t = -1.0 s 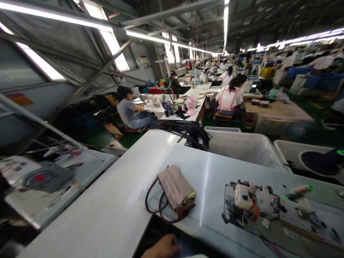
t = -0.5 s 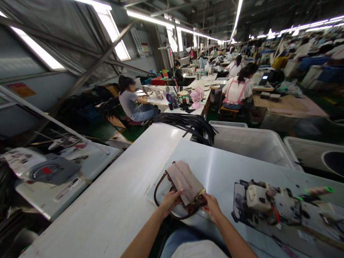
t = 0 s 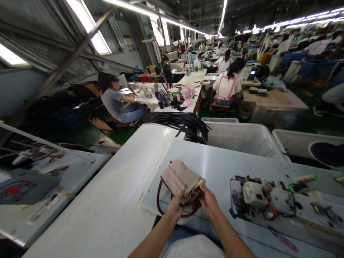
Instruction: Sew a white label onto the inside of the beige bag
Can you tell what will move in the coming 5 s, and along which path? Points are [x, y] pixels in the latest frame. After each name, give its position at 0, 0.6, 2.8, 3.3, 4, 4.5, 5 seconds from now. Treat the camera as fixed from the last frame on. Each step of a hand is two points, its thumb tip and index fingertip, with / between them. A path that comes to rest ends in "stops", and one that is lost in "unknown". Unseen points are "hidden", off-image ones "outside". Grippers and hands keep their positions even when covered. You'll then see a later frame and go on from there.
beige bag with brown handles: [182, 181] [186, 201] hidden hidden [180, 201] stops
hand sewing needle: hidden hidden hidden [243, 103] [224, 110] [223, 164] outside
dark thread strand: hidden hidden hidden hidden [225, 118] [217, 189] outside
left hand: [188, 189]/[189, 191] [198, 193]/[208, 190] unknown
right hand: [200, 185]/[197, 187] [201, 203]/[199, 198] [245, 102]/[245, 102] [244, 100]/[244, 100] [224, 113]/[224, 114] [222, 167]/[224, 169] outside/[232, 255]

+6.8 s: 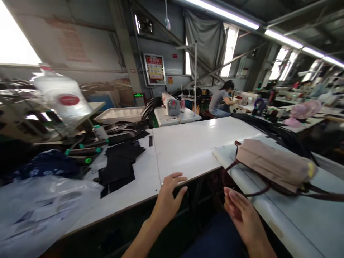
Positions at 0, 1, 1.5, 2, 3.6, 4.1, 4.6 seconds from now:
hand sewing needle: [226, 189] outside hidden outside hidden hidden hidden

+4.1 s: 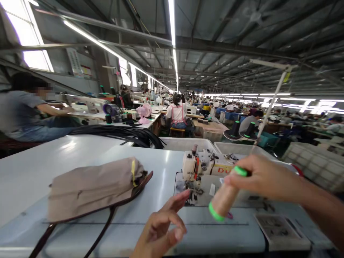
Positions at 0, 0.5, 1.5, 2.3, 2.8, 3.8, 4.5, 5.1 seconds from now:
beige thread spool with green ends: [227, 193] outside [149, 214] [158, 208] [157, 206] [225, 228] [238, 215] [246, 208]
pink thread snips: [223, 214] [223, 214] [231, 219] [182, 232] [191, 243] [209, 193] stops
left hand: [184, 233]/[186, 238] outside [152, 207]/[153, 206] [160, 200]/[159, 200] [160, 198]/[159, 199] [212, 245]/[211, 249] [182, 218]/[181, 217] [153, 243]/[151, 245]
right hand: [225, 179]/[241, 188] outside [232, 222]/[227, 218] [181, 237]/[181, 222] [190, 245]/[189, 237] [219, 228]/[213, 223] unknown

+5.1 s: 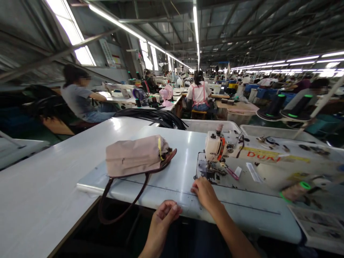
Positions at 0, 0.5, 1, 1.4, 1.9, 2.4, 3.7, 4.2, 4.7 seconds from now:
hand sewing needle: hidden [189, 202] [184, 206] [186, 208] [181, 205] [181, 207] [181, 210] [184, 208] [181, 211]
left hand: [178, 206]/[177, 206] [180, 202]/[178, 205] [184, 210]/[185, 213] [180, 211]/[181, 212] [182, 213]/[184, 213] [183, 215]/[183, 215] [183, 216]/[185, 217] [179, 212]/[186, 213] [179, 209]/[184, 211]
right hand: [193, 188]/[193, 190] [193, 196]/[192, 198] [186, 208]/[183, 205] [190, 208]/[187, 205] [185, 212]/[182, 211] [184, 212]/[182, 211] [185, 215]/[182, 213] [183, 210]/[182, 215] [180, 214]/[183, 212]

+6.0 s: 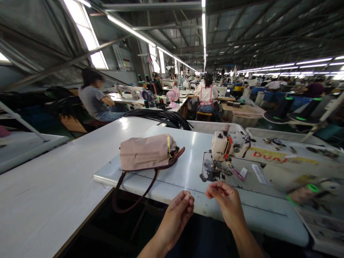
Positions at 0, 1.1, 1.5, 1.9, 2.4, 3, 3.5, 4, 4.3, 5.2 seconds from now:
hand sewing needle: [209, 188] [226, 156] [233, 155] [242, 156] [251, 159] [263, 181] [262, 179] hidden hidden hidden
beige thread strand: [200, 193] [218, 179] [222, 182] [231, 188] [235, 192] [238, 226] hidden hidden hidden hidden
left hand: [190, 195]/[191, 200] [208, 194]/[213, 199] [210, 201]/[219, 204] [215, 212]/[220, 211] [216, 214]/[218, 222] [227, 235]/[230, 241] [225, 239]/[230, 246] [243, 184]/[249, 181] [247, 178]/[247, 178] [245, 182]/[244, 180]
right hand: [208, 188]/[209, 186] [230, 157]/[227, 157] [236, 156]/[234, 156] [243, 157]/[241, 157] [252, 160]/[250, 161] [263, 182]/[261, 181] [268, 183]/[264, 179] [247, 167]/[249, 168] [244, 168]/[247, 170] [241, 169]/[245, 173]

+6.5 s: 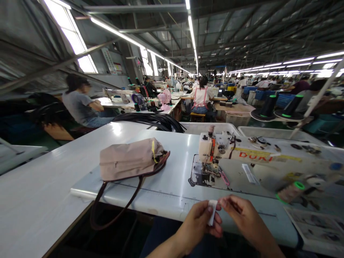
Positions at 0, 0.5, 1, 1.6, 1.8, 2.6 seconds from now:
hand sewing needle: [220, 201] [210, 201] [206, 207] [202, 208] [200, 208] [208, 198]
small white label: [212, 211] [205, 208] [204, 210] [207, 219] [204, 212] [204, 217]
left hand: [217, 205]/[221, 212] [209, 205]/[213, 222] [206, 207]/[209, 225] [206, 216]/[208, 235] [205, 214]/[205, 234] [204, 218]/[211, 218]
right hand: [220, 200]/[217, 206] [209, 201]/[209, 209] [206, 211]/[206, 211] [207, 225]/[202, 211] [206, 216]/[202, 210] [205, 205]/[205, 211]

